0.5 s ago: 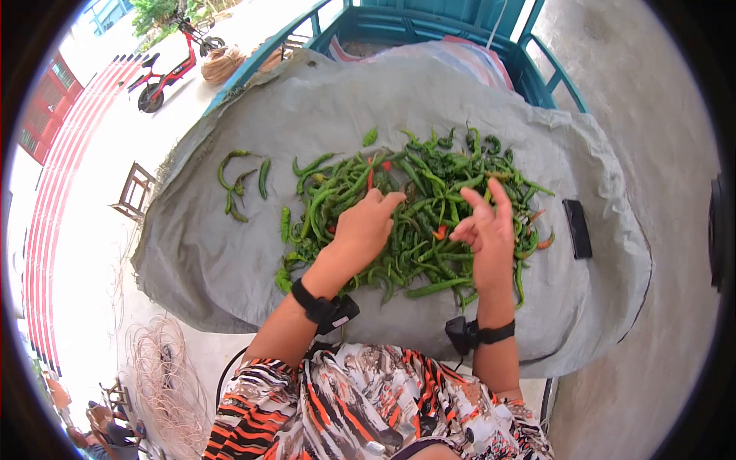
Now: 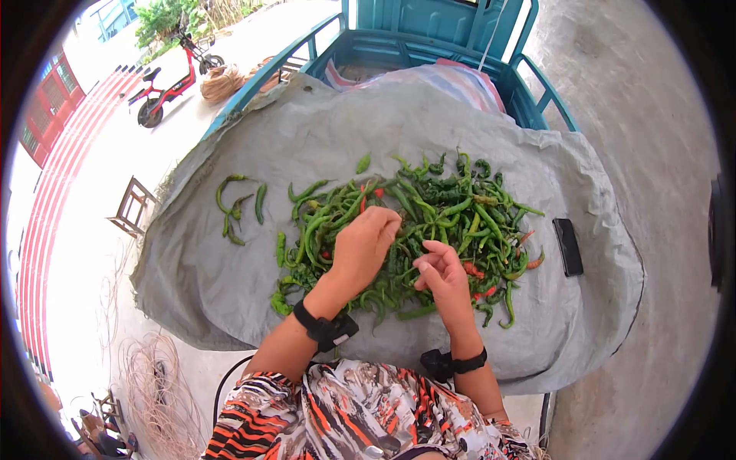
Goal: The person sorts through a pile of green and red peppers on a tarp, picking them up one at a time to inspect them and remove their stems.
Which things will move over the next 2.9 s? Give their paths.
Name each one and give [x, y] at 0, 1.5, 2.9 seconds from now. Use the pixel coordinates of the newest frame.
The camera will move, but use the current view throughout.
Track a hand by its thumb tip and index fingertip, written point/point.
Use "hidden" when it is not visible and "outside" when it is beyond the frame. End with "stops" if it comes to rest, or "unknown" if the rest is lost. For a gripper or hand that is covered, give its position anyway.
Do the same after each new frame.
left hand: [396, 228]/[395, 222] [402, 244]/[410, 235] [387, 229]/[384, 231]
right hand: [423, 263]/[423, 246] [417, 266]/[418, 248] [402, 264]/[398, 257]

